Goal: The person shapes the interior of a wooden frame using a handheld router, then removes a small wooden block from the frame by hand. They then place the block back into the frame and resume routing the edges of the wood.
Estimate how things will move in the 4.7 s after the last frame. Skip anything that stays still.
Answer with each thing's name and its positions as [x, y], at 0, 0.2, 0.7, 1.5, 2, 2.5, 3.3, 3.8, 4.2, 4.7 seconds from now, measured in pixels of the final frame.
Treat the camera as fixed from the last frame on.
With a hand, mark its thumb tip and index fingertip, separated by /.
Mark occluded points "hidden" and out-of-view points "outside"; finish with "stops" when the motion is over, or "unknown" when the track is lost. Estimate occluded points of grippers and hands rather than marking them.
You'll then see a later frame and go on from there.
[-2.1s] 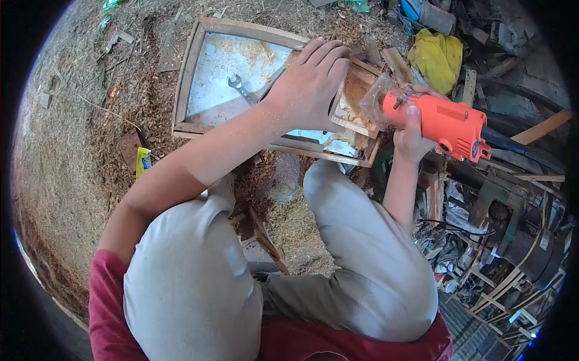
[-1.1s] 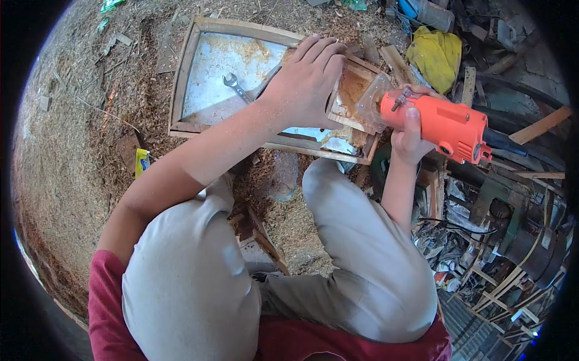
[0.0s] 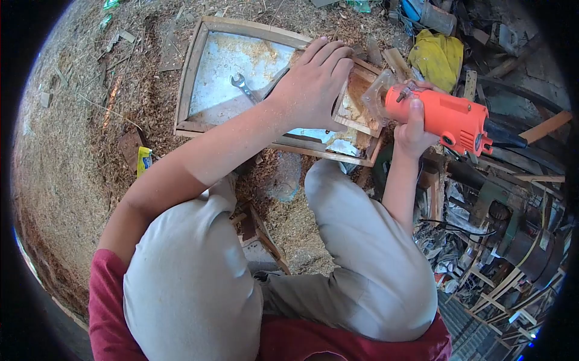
orange handheld router: [433, 115] [433, 114] [430, 111] [428, 113] [428, 114] [427, 116] [428, 120] [429, 127] [428, 119] [427, 117]
right hand: [412, 99]/[437, 87] [413, 98]/[436, 86] [409, 96]/[435, 82] [405, 97]/[430, 83] [402, 99]/[432, 85] [403, 102]/[438, 85] [403, 105]/[446, 91] [406, 112]/[452, 99] [402, 105]/[445, 91] [404, 102]/[438, 88]

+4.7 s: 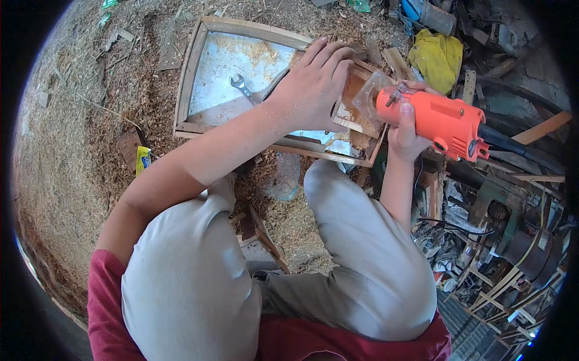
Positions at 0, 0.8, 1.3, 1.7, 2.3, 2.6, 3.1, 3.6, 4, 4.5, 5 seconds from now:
orange handheld router: [427, 117] [427, 124] [427, 127] [426, 129] [426, 120] [426, 119] [425, 124] [426, 129] [427, 122] [425, 125] [427, 131]
right hand: [404, 102]/[438, 89] [401, 111]/[431, 96] [402, 115]/[445, 100] [401, 117]/[443, 102] [404, 105]/[444, 93] [401, 102]/[439, 89] [401, 109]/[434, 98] [403, 116]/[433, 101] [403, 108]/[436, 94] [400, 112]/[436, 96] [401, 118]/[445, 104]

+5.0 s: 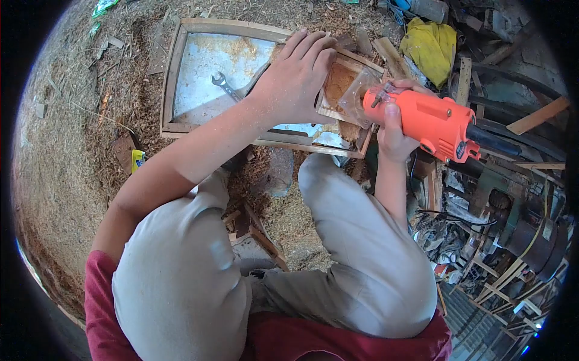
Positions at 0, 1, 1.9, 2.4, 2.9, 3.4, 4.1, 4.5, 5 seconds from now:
orange handheld router: [416, 117] [413, 114] [412, 105] [412, 111] [416, 107] [412, 105] [412, 107] stops
right hand: [387, 104]/[435, 87] [385, 100]/[426, 83] [384, 87]/[425, 71] [384, 95]/[422, 79] [390, 91]/[421, 74] [383, 88]/[416, 70] [379, 90]/[417, 76] [381, 96]/[422, 79] [382, 93]/[425, 77]

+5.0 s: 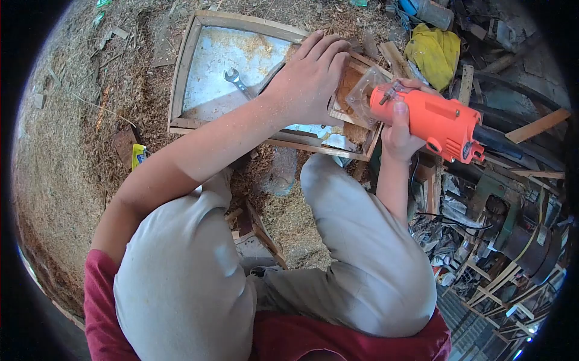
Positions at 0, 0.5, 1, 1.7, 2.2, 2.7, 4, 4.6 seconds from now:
orange handheld router: [421, 117] [421, 120] [422, 117] [421, 115] [445, 133] [429, 121] [425, 113] [423, 112]
right hand: [396, 101]/[436, 87] [396, 105]/[439, 91] [396, 102]/[437, 87] [399, 100]/[427, 84] [444, 122]/[449, 106] [409, 105]/[440, 92] [402, 96]/[430, 82] [399, 95]/[430, 81]

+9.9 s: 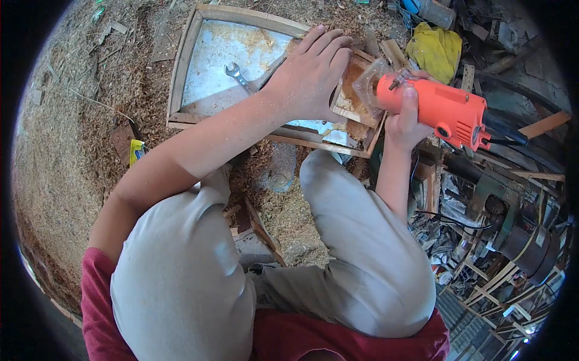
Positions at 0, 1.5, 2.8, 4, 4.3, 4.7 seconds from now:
right hand: [405, 87]/[430, 77] [392, 83]/[423, 72] [403, 86]/[428, 75] [408, 87]/[431, 77] [402, 84]/[429, 75] [398, 80]/[426, 70]

